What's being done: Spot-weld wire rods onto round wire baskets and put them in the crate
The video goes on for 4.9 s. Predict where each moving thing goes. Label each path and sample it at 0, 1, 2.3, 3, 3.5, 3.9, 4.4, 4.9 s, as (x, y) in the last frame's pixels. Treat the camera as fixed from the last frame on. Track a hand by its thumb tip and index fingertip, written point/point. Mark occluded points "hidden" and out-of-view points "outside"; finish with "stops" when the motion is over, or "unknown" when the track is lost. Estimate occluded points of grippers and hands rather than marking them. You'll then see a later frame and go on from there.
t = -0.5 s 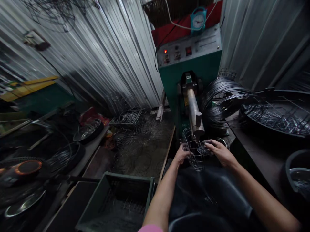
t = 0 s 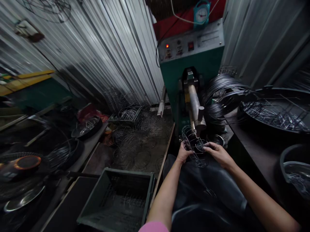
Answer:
left hand: (195, 152)/(188, 141) (196, 152)/(191, 145) (191, 143)/(193, 146) (191, 141)/(191, 148) (190, 139)/(192, 146) (189, 139)/(193, 146) (195, 157)/(191, 142) (194, 152)/(191, 141)
right hand: (202, 147)/(202, 148) (202, 146)/(201, 146) (202, 144)/(202, 145) (204, 150)/(203, 152) (201, 143)/(200, 145) (202, 145)/(201, 147) (205, 154)/(204, 155) (203, 146)/(202, 146)

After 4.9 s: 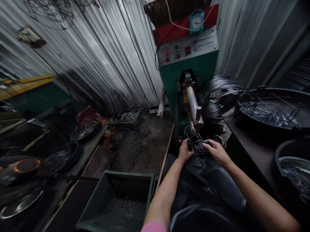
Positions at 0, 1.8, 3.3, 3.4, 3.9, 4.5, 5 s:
right hand: (201, 143)/(200, 144) (204, 147)/(203, 148) (199, 139)/(199, 140) (199, 140)/(199, 140) (200, 141)/(202, 144) (205, 149)/(204, 150) (201, 142)/(200, 143)

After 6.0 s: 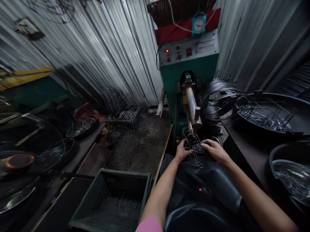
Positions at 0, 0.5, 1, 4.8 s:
left hand: (194, 150)/(188, 139) (194, 151)/(189, 141) (194, 148)/(189, 139) (141, 196)/(138, 192)
right hand: (200, 143)/(200, 145) (203, 150)/(203, 151) (201, 144)/(202, 146) (223, 167)/(224, 165)

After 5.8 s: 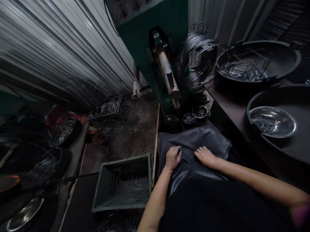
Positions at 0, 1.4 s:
left hand: (180, 152)/(182, 147) (191, 156)/(194, 155)
right hand: (198, 155)/(196, 155) (273, 130)/(267, 128)

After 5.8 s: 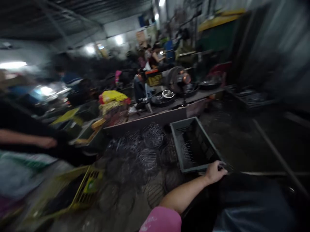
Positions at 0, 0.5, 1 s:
left hand: (226, 172)/(225, 165) (225, 174)/(221, 167) (224, 181)/(221, 174)

